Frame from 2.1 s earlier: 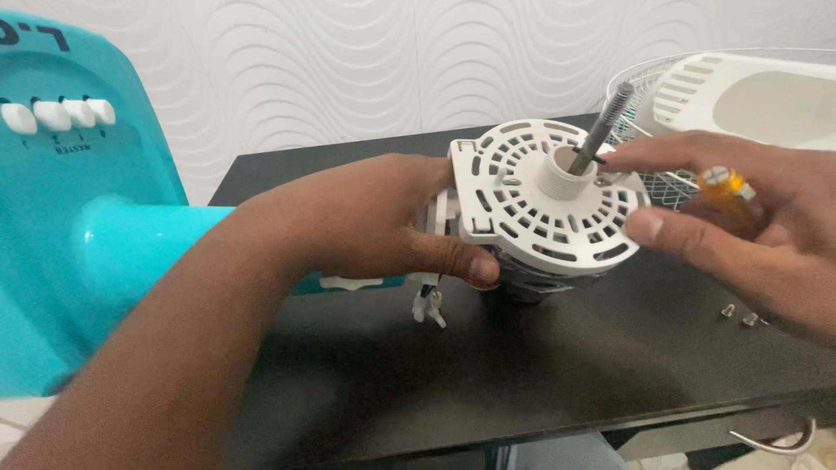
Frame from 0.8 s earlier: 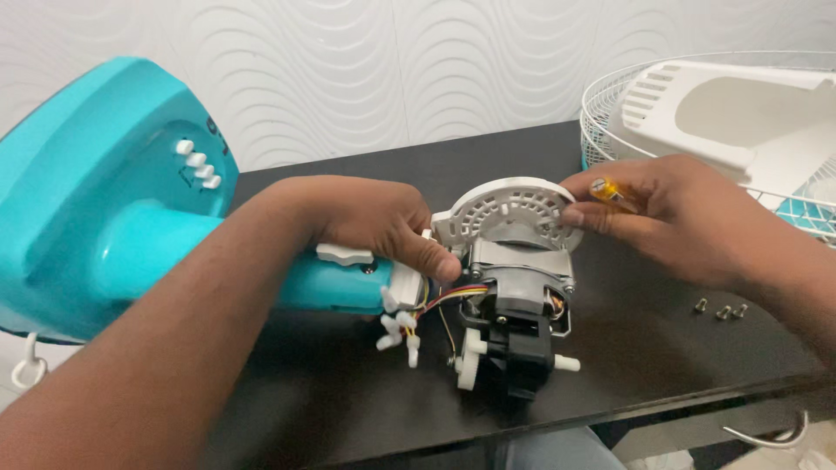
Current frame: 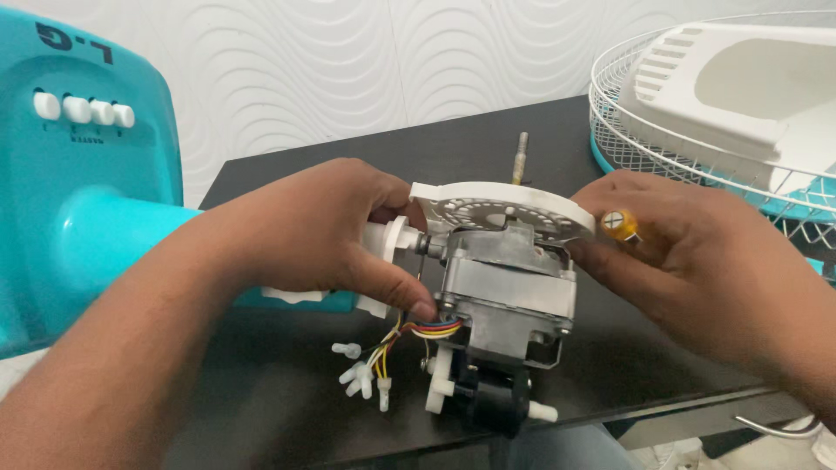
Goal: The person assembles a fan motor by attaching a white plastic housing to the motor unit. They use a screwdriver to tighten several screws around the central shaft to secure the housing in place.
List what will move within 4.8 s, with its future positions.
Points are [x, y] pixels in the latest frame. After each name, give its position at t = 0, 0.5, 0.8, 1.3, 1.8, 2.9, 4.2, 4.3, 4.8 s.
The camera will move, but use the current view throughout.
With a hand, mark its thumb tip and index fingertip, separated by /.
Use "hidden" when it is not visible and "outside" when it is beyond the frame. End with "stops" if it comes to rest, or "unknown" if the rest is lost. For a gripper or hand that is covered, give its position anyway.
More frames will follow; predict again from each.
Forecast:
left hand: [428, 325]/[411, 230] [422, 327]/[412, 231] [430, 329]/[423, 231] [435, 315]/[424, 215] [447, 275]/[420, 186] [427, 268]/[384, 177] [430, 266]/[402, 132] [436, 270]/[413, 128] [422, 284]/[398, 139]
right hand: [547, 243]/[539, 228] [591, 262]/[583, 245] [590, 261]/[576, 243] [587, 257]/[581, 238] [625, 210]/[569, 173] [611, 244]/[559, 188] [585, 213]/[590, 232] [577, 212]/[592, 213] [582, 192]/[587, 208]

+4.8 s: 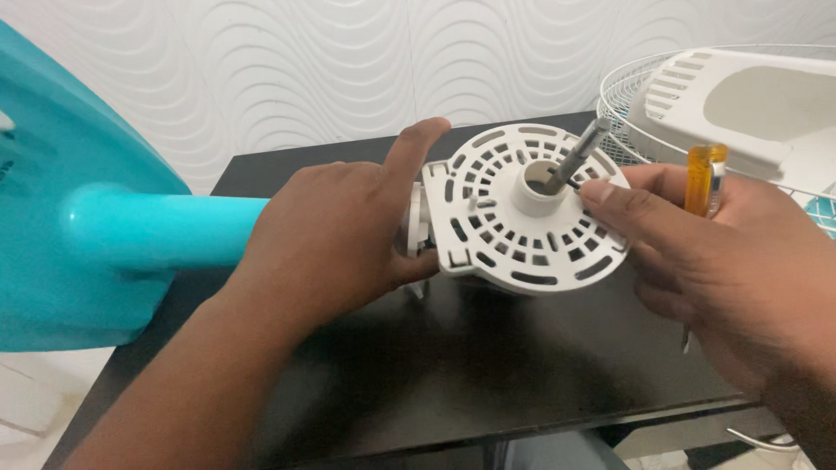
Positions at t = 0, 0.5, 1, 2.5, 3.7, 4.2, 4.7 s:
left hand: [438, 274]/[422, 130] [438, 259]/[422, 125] [427, 226]/[422, 207] [271, 126]/[216, 94] [413, 256]/[385, 194] [421, 278]/[397, 205] [419, 276]/[386, 208]
right hand: [602, 191]/[603, 208] [614, 212]/[610, 229] [591, 264]/[607, 265] [462, 95]/[454, 55] [578, 190]/[548, 154] [553, 183]/[542, 168] [562, 195]/[549, 169]

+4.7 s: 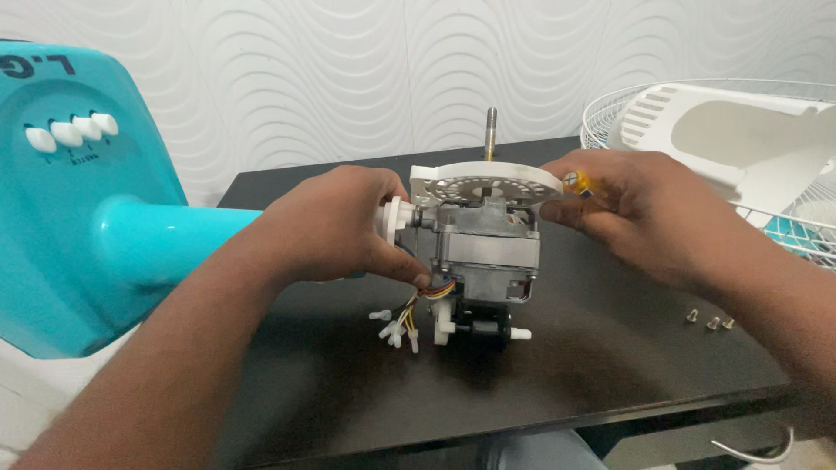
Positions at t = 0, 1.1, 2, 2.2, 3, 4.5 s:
left hand: [429, 288]/[397, 226] [430, 281]/[421, 168] [431, 285]/[418, 206] [427, 277]/[416, 175] [416, 257]/[390, 152] [410, 259]/[388, 123]
right hand: [559, 215]/[546, 191] [541, 202]/[533, 185] [539, 220]/[529, 194] [541, 221]/[527, 185] [607, 213]/[542, 179] [688, 5]/[642, 35]

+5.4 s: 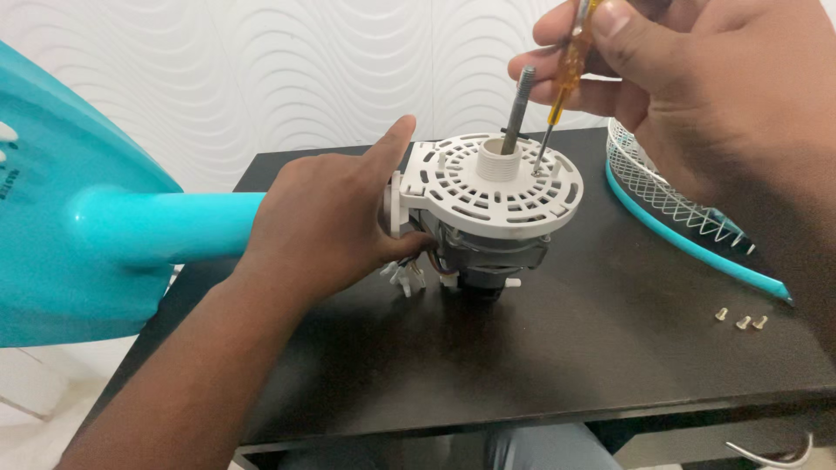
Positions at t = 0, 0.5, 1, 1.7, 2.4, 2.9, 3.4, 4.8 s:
left hand: [424, 248]/[402, 107] [426, 248]/[404, 109] [426, 247]/[402, 111] [421, 251]/[409, 118] [422, 247]/[428, 136] [449, 241]/[455, 139] [451, 259]/[440, 114] [509, 262]/[464, 199]
right hand: [603, 9]/[577, 21] [559, 29]/[552, 41] [561, 11]/[563, 15] [572, 18]/[586, 28] outside [620, 19]/[619, 30] [682, 47]/[670, 48] [652, 40]/[650, 31]

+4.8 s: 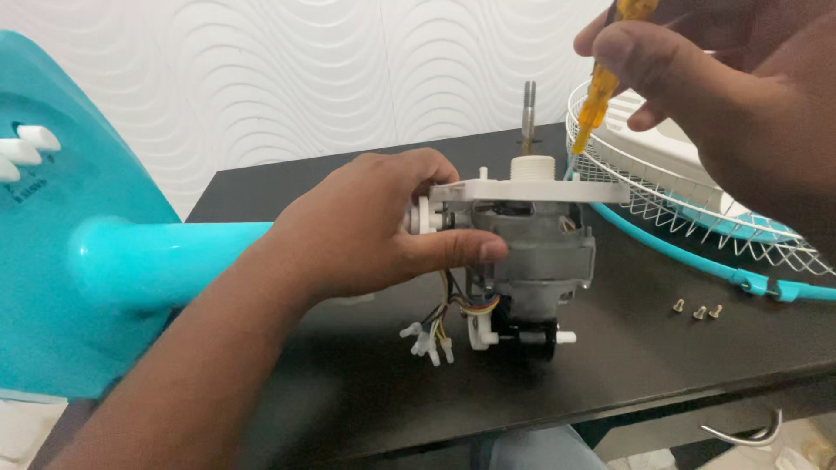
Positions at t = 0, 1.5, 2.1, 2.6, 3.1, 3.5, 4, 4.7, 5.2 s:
left hand: [504, 264]/[450, 205] [477, 332]/[440, 182] [504, 283]/[440, 172] [499, 282]/[439, 170] [495, 279]/[434, 164] [503, 281]/[435, 170] [501, 284]/[438, 168] [503, 281]/[437, 165] [496, 282]/[434, 162]
right hand: [624, 49]/[617, 40] [569, 258]/[577, 169] [724, 90]/[692, 51] [689, 99]/[658, 91] [737, 302]/[722, 295] [720, 319]/[718, 314] [719, 313]/[709, 299] [710, 324]/[709, 317] [712, 242]/[709, 241]

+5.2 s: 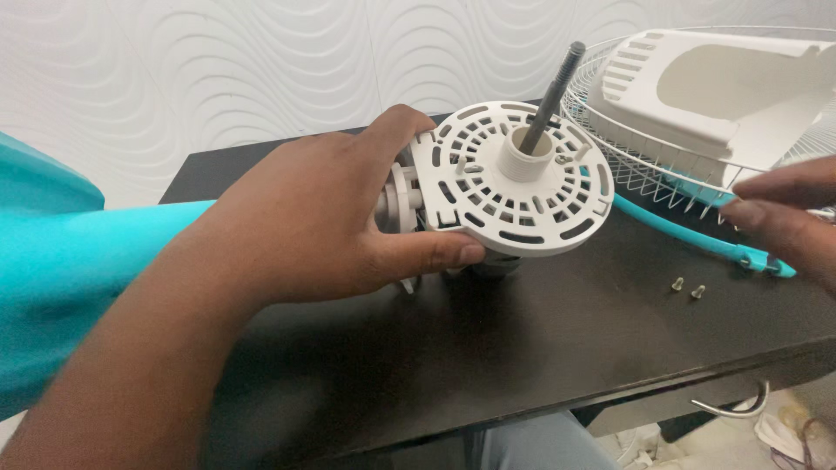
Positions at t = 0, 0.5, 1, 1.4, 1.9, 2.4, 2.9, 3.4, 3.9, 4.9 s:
left hand: [480, 267]/[411, 135] [488, 266]/[432, 129] [480, 262]/[422, 133] [482, 261]/[409, 135] [485, 262]/[420, 132] [488, 264]/[415, 132] [484, 263]/[412, 134] [486, 265]/[409, 137] [486, 268]/[410, 134] [477, 265]/[414, 128]
right hand: [713, 217]/[708, 215] [562, 184]/[563, 168] [558, 202]/[543, 189] [564, 212]/[575, 193] [574, 195]/[581, 188] [552, 210]/[570, 199] [560, 216]/[559, 188] [556, 211]/[570, 186] [575, 209]/[579, 183] [548, 208]/[578, 196]

